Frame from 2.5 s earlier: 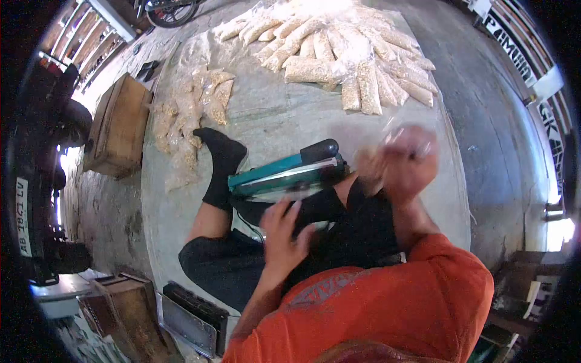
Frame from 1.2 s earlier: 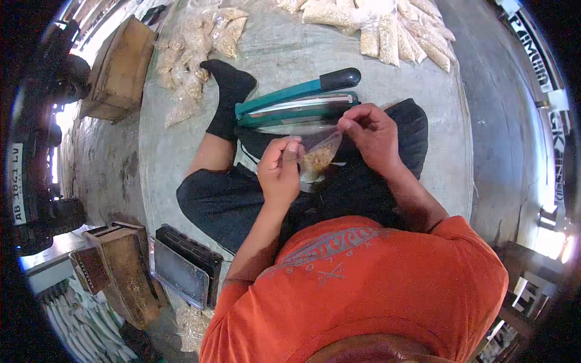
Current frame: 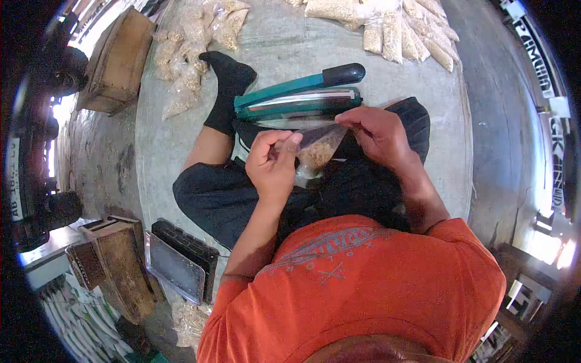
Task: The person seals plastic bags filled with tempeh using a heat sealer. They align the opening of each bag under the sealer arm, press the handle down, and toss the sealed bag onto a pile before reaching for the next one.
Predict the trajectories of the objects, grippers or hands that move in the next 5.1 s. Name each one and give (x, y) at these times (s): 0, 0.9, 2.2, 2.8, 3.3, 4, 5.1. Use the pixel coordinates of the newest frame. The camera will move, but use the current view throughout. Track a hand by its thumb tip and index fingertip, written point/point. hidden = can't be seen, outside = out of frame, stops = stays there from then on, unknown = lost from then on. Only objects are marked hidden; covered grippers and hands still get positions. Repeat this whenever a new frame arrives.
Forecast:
clear plastic bag of tempeh: (315, 153) (319, 160) (315, 141) (314, 145) stops
left hand: (291, 134)/(290, 131) (299, 143)/(299, 141) (298, 104)/(297, 106) stops
right hand: (353, 119)/(342, 114) (336, 142)/(337, 137) (335, 93)/(330, 97) (327, 93)/(324, 96) (328, 95)/(327, 98) (331, 96)/(330, 100) (332, 96)/(334, 100)

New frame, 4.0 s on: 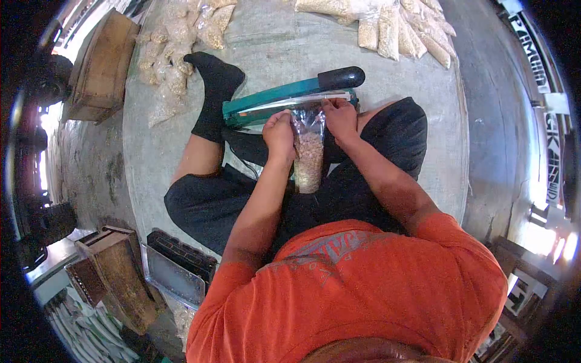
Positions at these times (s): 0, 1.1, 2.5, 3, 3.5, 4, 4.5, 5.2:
right hand: (325, 98)/(325, 103) (327, 98)/(328, 101) (345, 96)/(347, 86) stops

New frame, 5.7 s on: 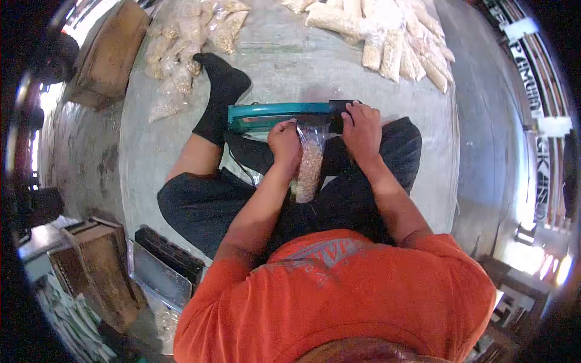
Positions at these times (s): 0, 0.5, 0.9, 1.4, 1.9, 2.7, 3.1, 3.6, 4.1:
clear plastic bag of tempeh: (310, 163) (309, 161) (310, 163) (311, 164) (328, 185) (261, 191) (171, 307) hidden hidden
left hand: (292, 117)/(295, 119) (295, 117)/(298, 118) (293, 118)/(296, 118) (295, 127)/(300, 128) (283, 176)/(284, 169) (220, 183)/(220, 169) (156, 316)/(151, 318) (124, 319)/(123, 315) (205, 132)/(225, 131)
right hand: (344, 114)/(348, 105) (338, 121)/(349, 98) (325, 113)/(332, 107) (333, 119)/(336, 119) (309, 213)/(295, 183) (310, 206)/(308, 192) (294, 223)/(291, 215) (336, 139)/(340, 140) (342, 128)/(336, 95)

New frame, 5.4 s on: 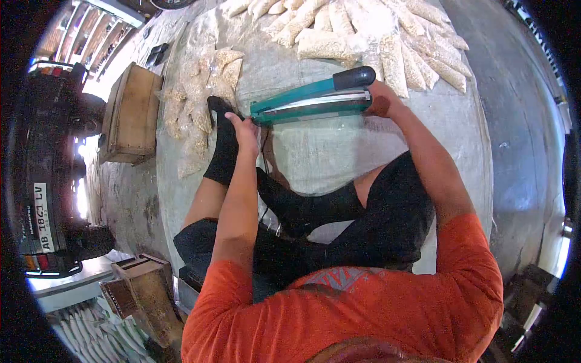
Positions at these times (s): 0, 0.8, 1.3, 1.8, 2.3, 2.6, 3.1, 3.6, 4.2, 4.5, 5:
clear plastic bag of tempeh: (328, 46) (328, 46) (328, 46) (328, 46) (328, 46) (328, 46) (328, 46) (342, 37) (371, 138) (336, 151) (336, 140)
left hand: (226, 111)/(257, 116) (234, 139)/(236, 138) (205, 244)/(202, 239) (249, 269)/(243, 269) (248, 268)/(241, 268) (259, 209)/(251, 206) (247, 238)/(238, 238) (216, 204)/(215, 209) (369, 151)/(363, 126) (319, 127)/(321, 126) (312, 106)/(312, 106)
right hand: (364, 110)/(363, 91) (373, 111)/(373, 87) (445, 190)/(445, 183) (423, 229)/(423, 227) (424, 221)/(425, 220) (424, 216)/(426, 216) (440, 71)/(439, 69) (364, 13)/(364, 19) (387, 101)/(393, 101) (345, 118)/(346, 122) (351, 95)/(350, 99)

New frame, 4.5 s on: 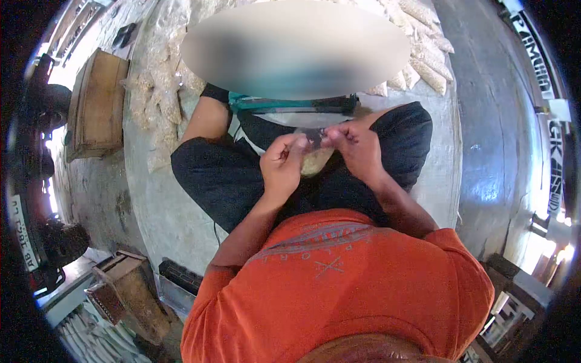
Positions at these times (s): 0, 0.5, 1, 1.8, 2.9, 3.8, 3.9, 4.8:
clear plastic bag of tempeh: (315, 155) (315, 141) stops
left hand: (303, 138)/(304, 136) (295, 113)/(295, 113) (297, 99)/(302, 107) (296, 98)/(298, 100) (297, 100)/(302, 102) (295, 98)/(299, 99) stops
right hand: (330, 130)/(330, 132) (337, 104)/(334, 106) (330, 96)/(330, 100) (327, 93)/(324, 98) (331, 90)/(328, 95) (329, 93)/(327, 97) (329, 93)/(327, 97) (356, 87)/(372, 78)

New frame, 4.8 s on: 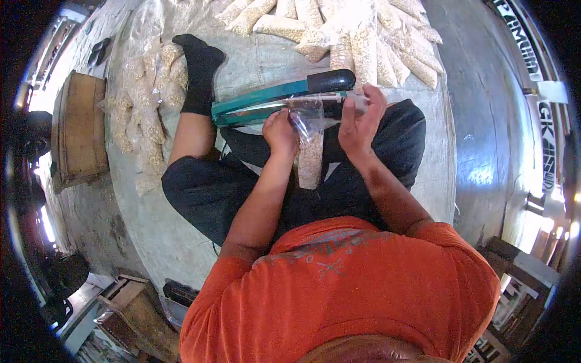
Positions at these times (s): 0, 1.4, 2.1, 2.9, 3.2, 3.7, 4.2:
clear plastic bag of tempeh: (310, 150) (310, 153) (310, 152) (310, 152) (309, 151) (309, 151) (322, 178)
left hand: (285, 106)/(288, 107) (286, 107)/(290, 107) (286, 106)/(291, 108) (284, 107)/(289, 108) (284, 106)/(289, 108) (284, 107)/(288, 108) (290, 158)/(294, 155)
right hand: (351, 96)/(367, 84) (332, 97)/(337, 93) (332, 96)/(336, 94) (331, 96)/(333, 91) (320, 100)/(326, 87) (325, 140)/(336, 121) (307, 193)/(297, 162)

